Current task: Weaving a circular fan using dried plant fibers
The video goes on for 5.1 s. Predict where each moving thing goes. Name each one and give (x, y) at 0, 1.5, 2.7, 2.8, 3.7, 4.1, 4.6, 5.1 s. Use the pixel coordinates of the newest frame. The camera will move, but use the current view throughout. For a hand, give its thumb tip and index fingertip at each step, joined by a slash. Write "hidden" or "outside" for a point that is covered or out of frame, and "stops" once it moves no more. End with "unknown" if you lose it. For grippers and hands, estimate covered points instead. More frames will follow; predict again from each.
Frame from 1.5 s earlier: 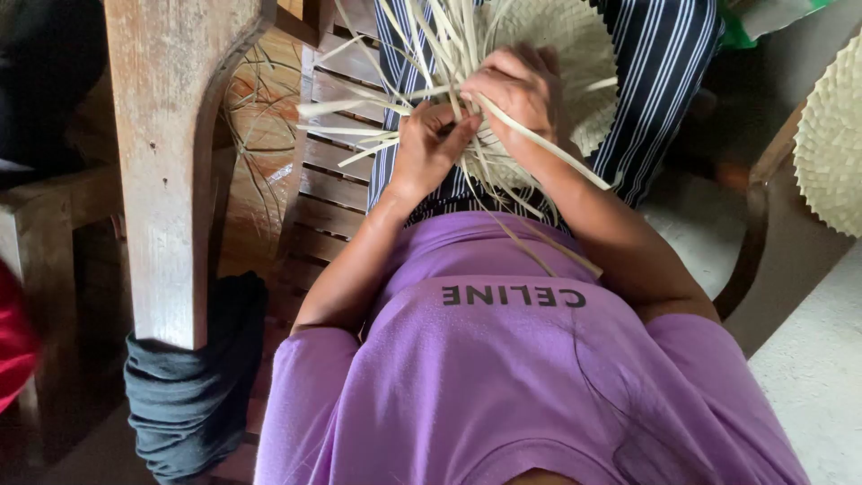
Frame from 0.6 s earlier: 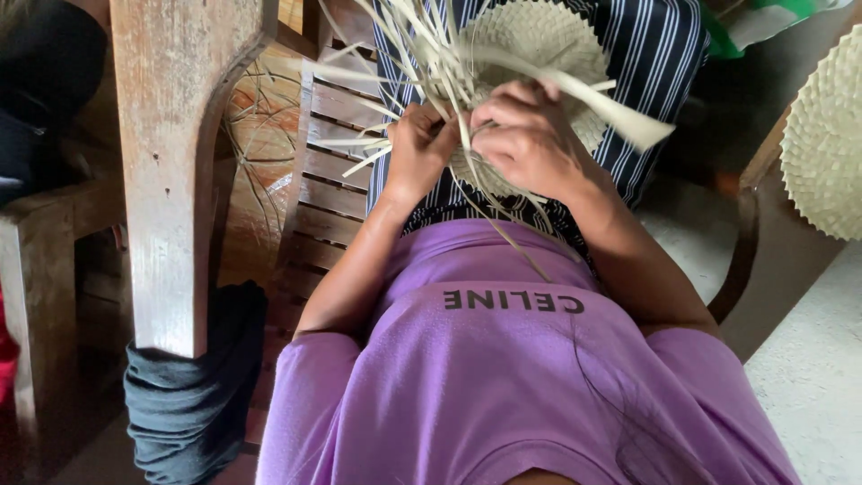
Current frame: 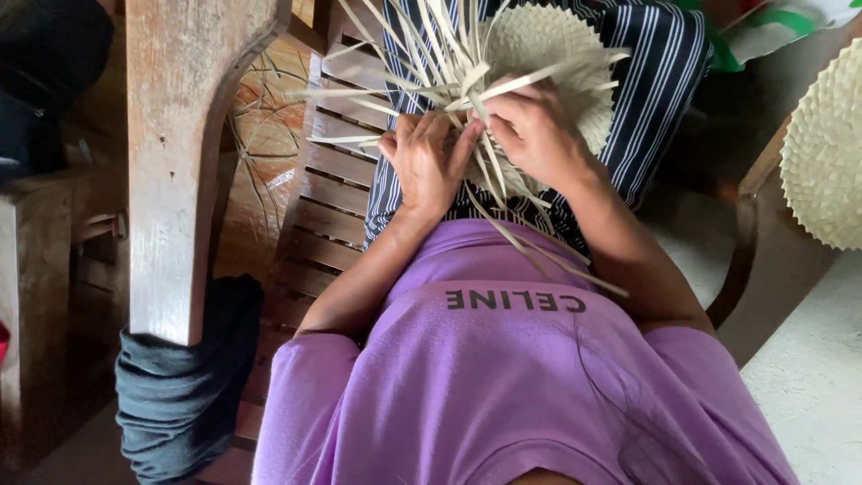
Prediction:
partly woven round fan with loose fiber strips: (498, 108) (542, 195) (486, 128) stops
left hand: (482, 127)/(457, 136) (524, 192)/(516, 186) (421, 77)/(434, 74) (378, 93)/(381, 94) (469, 131)/(466, 135) (470, 125)/(456, 140) (478, 122)/(495, 106) (463, 143)/(444, 145)
right hand: (481, 115)/(484, 123) (532, 185)/(531, 178) (472, 121)/(469, 123) (478, 115)/(474, 122) (471, 138)/(479, 143) (470, 121)/(473, 124) (468, 143)/(470, 148) (460, 173)/(467, 164)

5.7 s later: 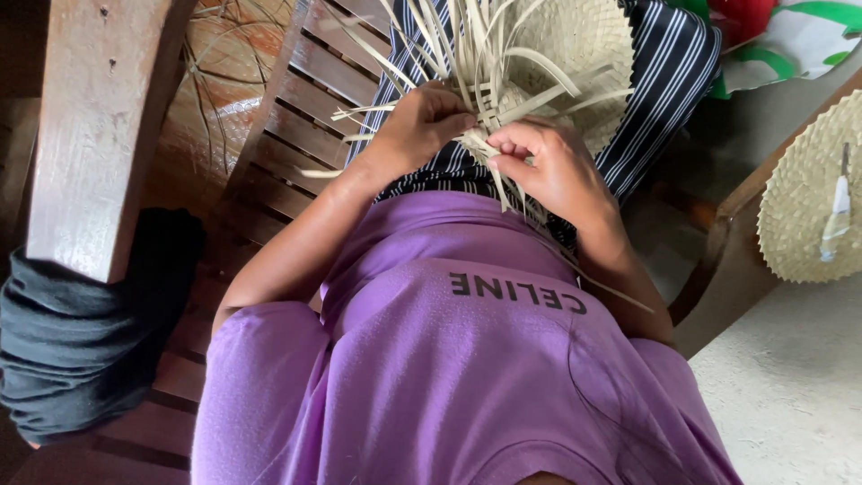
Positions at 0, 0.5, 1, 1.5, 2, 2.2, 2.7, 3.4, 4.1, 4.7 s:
partly woven round fan with loose fiber strips: (512, 110) (519, 97) (537, 85) (547, 78) (548, 83) (547, 85) (538, 83) (531, 87) (534, 92) (531, 96)
left hand: (474, 125)/(471, 136) (500, 103)/(501, 107) (520, 79)/(514, 94) (525, 57)/(518, 70) (537, 92)/(532, 97) (526, 102)/(521, 98) (517, 106)/(511, 96) (521, 101)/(518, 87) (528, 86)/(503, 107) (506, 79)/(496, 87)
right hand: (493, 158)/(493, 150) (517, 137)/(543, 50) (509, 100)/(535, 44) (541, 127)/(636, 2) (542, 92)/(538, 99) (546, 98)/(540, 104) (531, 97)/(533, 105) (527, 88)/(525, 92) (536, 82)/(537, 90) (563, 66)/(571, 81)

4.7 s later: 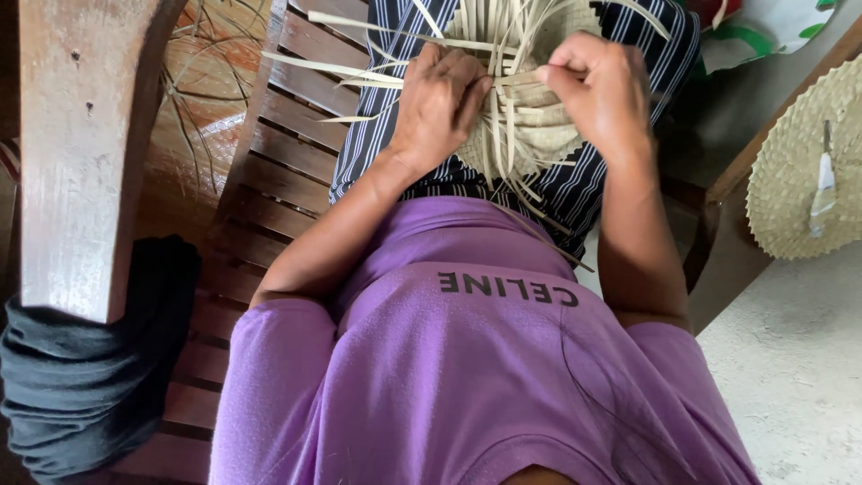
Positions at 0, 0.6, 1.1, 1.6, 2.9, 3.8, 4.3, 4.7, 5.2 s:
partly woven round fan with loose fiber strips: (515, 97) (508, 94) (503, 96) (496, 101) (487, 100) (491, 97) (496, 102) (497, 104) (492, 110)
left hand: (488, 84)/(479, 92) (482, 108)/(484, 93) (485, 102)/(480, 106) (492, 107)/(473, 117) (466, 85)/(460, 99) (481, 85)/(459, 104) (468, 100)/(464, 108) (475, 100)/(465, 113) (478, 113)/(462, 126)
right hand: (543, 64)/(553, 79) (503, 90)/(506, 96) (492, 99)/(505, 105) (476, 82)/(476, 87) (471, 67)/(473, 70) (470, 103)/(479, 96) (493, 123)/(492, 103) (502, 97)/(493, 96) (477, 72)/(493, 82)

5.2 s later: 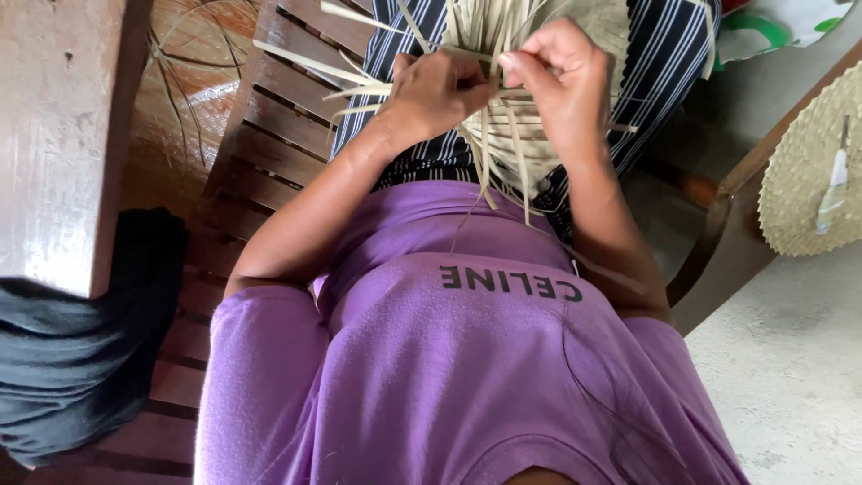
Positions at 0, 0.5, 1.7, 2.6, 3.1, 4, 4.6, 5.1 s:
partly woven round fan with loose fiber strips: (515, 92) (518, 90) (518, 102) (519, 102) (522, 100) (522, 102) (534, 65) (537, 52)
left hand: (498, 94)/(481, 107) (495, 86)/(494, 94) (494, 105)/(479, 117) (495, 106)/(486, 121) (501, 108)/(502, 114) (502, 118)/(469, 136) (507, 53)/(496, 41) (502, 50)/(488, 31)
right hand: (503, 50)/(519, 61) (507, 75)/(513, 84) (509, 114)/(506, 109) (513, 75)/(518, 83) (500, 84)/(511, 83) (500, 161)/(545, 92) (494, 110)/(563, 25) (516, 46)/(531, 43)

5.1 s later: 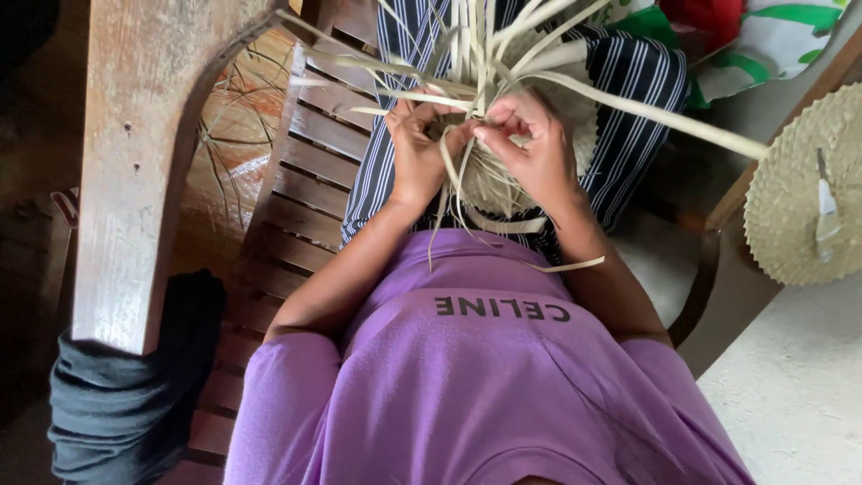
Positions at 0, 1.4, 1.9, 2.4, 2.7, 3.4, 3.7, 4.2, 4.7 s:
partly woven round fan with loose fiber strips: (501, 128) (493, 108) (481, 103) (486, 114) (497, 115) (504, 129) (502, 132) (497, 137) (518, 135)
left hand: (473, 127)/(460, 113) (479, 121)/(467, 142) (442, 65)/(434, 68) (250, 264)/(181, 316) (463, 112)/(444, 90) (464, 145)/(463, 149) (461, 144)/(459, 152) (455, 158)/(439, 154) (497, 148)/(501, 153)
right hand: (481, 126)/(491, 124) (478, 133)/(481, 129) (456, 135)/(459, 109) (468, 134)/(471, 106) (477, 139)/(484, 114) (499, 130)/(511, 120) (506, 125)/(523, 107) (475, 193)/(503, 120) (494, 178)/(515, 103)

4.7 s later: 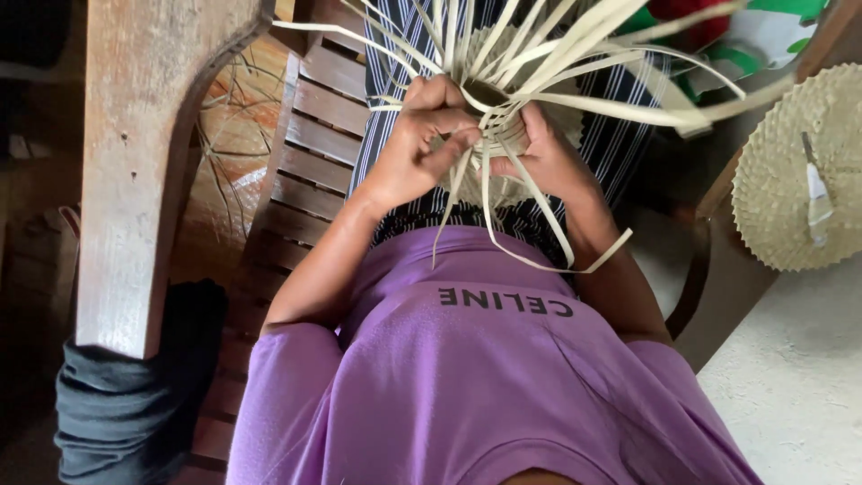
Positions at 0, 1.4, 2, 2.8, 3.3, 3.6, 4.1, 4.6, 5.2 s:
partly woven round fan with loose fiber strips: (498, 124) (503, 123) (496, 125) (491, 127) (489, 127) (487, 127) (488, 127) (484, 131) (473, 135)
left hand: (476, 136)/(480, 141) (490, 143)/(483, 135) (475, 145)/(469, 148) (452, 136)/(436, 153) (455, 140)/(453, 148) (457, 139)/(456, 148) (462, 146)/(462, 150) (473, 154)/(466, 145) (452, 137)/(439, 153)
right hand: (480, 170)/(496, 95) (499, 147)/(492, 139) (482, 135)/(484, 138) (577, 83)/(571, 76) (466, 162)/(468, 129) (467, 157)/(462, 138) (473, 135)/(481, 126) (458, 138)/(462, 133) (467, 146)/(462, 131)

